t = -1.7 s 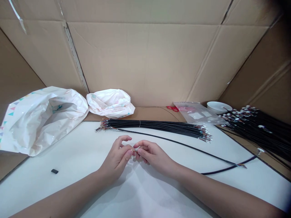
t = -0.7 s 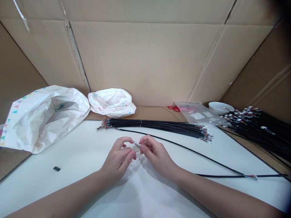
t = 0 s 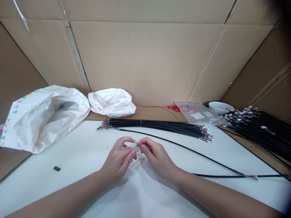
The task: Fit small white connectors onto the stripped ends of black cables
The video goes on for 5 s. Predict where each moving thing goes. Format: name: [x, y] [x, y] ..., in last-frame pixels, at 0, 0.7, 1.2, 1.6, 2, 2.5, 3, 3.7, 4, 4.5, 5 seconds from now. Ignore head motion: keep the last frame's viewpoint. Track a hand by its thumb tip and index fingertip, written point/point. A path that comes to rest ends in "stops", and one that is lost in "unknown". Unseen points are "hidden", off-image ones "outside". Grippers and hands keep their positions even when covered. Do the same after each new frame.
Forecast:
right hand: [142, 145]/[138, 148] [140, 147]/[139, 150] [143, 143]/[143, 144] [143, 143]/[141, 143] [143, 143]/[140, 147] [143, 143]/[140, 142] [143, 143]/[141, 141] stops

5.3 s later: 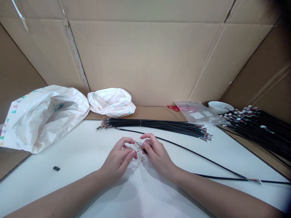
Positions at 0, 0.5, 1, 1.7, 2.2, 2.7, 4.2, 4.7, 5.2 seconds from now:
black cable with loose coloured wire ends: [201, 176] [201, 176] [201, 176] [201, 176] [201, 176] [201, 175] [176, 165] stops
left hand: [132, 151]/[137, 159] [133, 152]/[137, 159] [132, 151]/[137, 159] [132, 151]/[137, 160] [132, 150]/[136, 159] [127, 141]/[130, 154] unknown
right hand: [144, 141]/[141, 140] [144, 142]/[141, 141] [144, 142]/[141, 140] [144, 143]/[141, 141] [143, 143]/[140, 142] [144, 144]/[140, 142] [140, 154]/[132, 152] stops

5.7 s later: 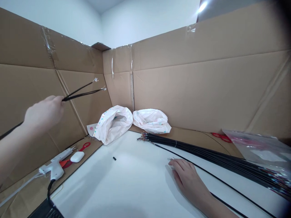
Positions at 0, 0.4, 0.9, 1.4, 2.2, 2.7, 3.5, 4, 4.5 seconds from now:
black cable with loose coloured wire ends: [223, 203] [226, 201] [231, 197] stops
black cable with white connectors: [41, 111] [132, 109] [162, 124] [193, 157] [212, 178] [209, 170] [208, 167] [209, 162] [205, 153]
black cable with white connectors: [41, 111] [132, 109] [162, 126] [192, 159] [212, 181] [209, 179] stops
black cable with white connectors: [41, 111] [133, 115] [169, 131] [186, 157] [203, 176] [194, 169] [195, 171] [198, 171] [198, 171]
left hand: [64, 104]/[65, 103] [132, 104]/[136, 102] [158, 115]/[159, 115] [166, 147]/[170, 151] [165, 174]/[164, 179] [143, 158]/[143, 159] [142, 160]/[142, 161] [146, 148]/[146, 145] [152, 151]/[153, 151]
right hand: [176, 170]/[169, 166] [182, 158]/[174, 153] [183, 161]/[177, 150] [261, 186]/[259, 189] [192, 172]/[187, 171] [204, 169]/[197, 172] [207, 167]/[194, 163] [208, 162]/[192, 158] [213, 158]/[195, 151]

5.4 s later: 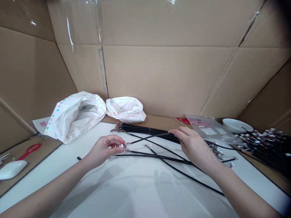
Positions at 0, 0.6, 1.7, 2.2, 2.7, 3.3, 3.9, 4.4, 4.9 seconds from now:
black cable with white connectors: [175, 134] [177, 131] [146, 176] [141, 181] [141, 182] [141, 182] [184, 131] [183, 131] [182, 132]
left hand: [125, 148]/[124, 145] [122, 152]/[118, 147] [127, 177]/[143, 168] [140, 173]/[142, 175] [140, 176]/[142, 175] [139, 176]/[143, 174] [130, 151]/[139, 159] [134, 153]/[138, 161] [134, 155]/[135, 167]
right hand: [182, 137]/[170, 133] [186, 134]/[173, 129] [137, 214]/[137, 208] unknown

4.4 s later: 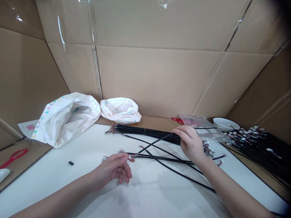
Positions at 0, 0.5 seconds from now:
left hand: [129, 155]/[133, 163] [129, 157]/[130, 169]

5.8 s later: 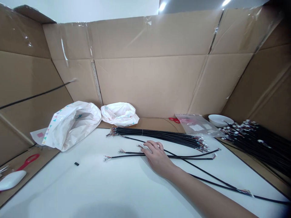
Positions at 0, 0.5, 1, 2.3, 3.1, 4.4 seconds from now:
black cable with white connectors: [173, 156] [173, 156] [173, 156] [169, 149] [171, 159] [170, 161]
right hand: [150, 154]/[141, 151] [149, 152]/[143, 148] [149, 152]/[146, 154] [152, 146]/[149, 145] [136, 152]/[136, 155] [134, 152]/[136, 159]

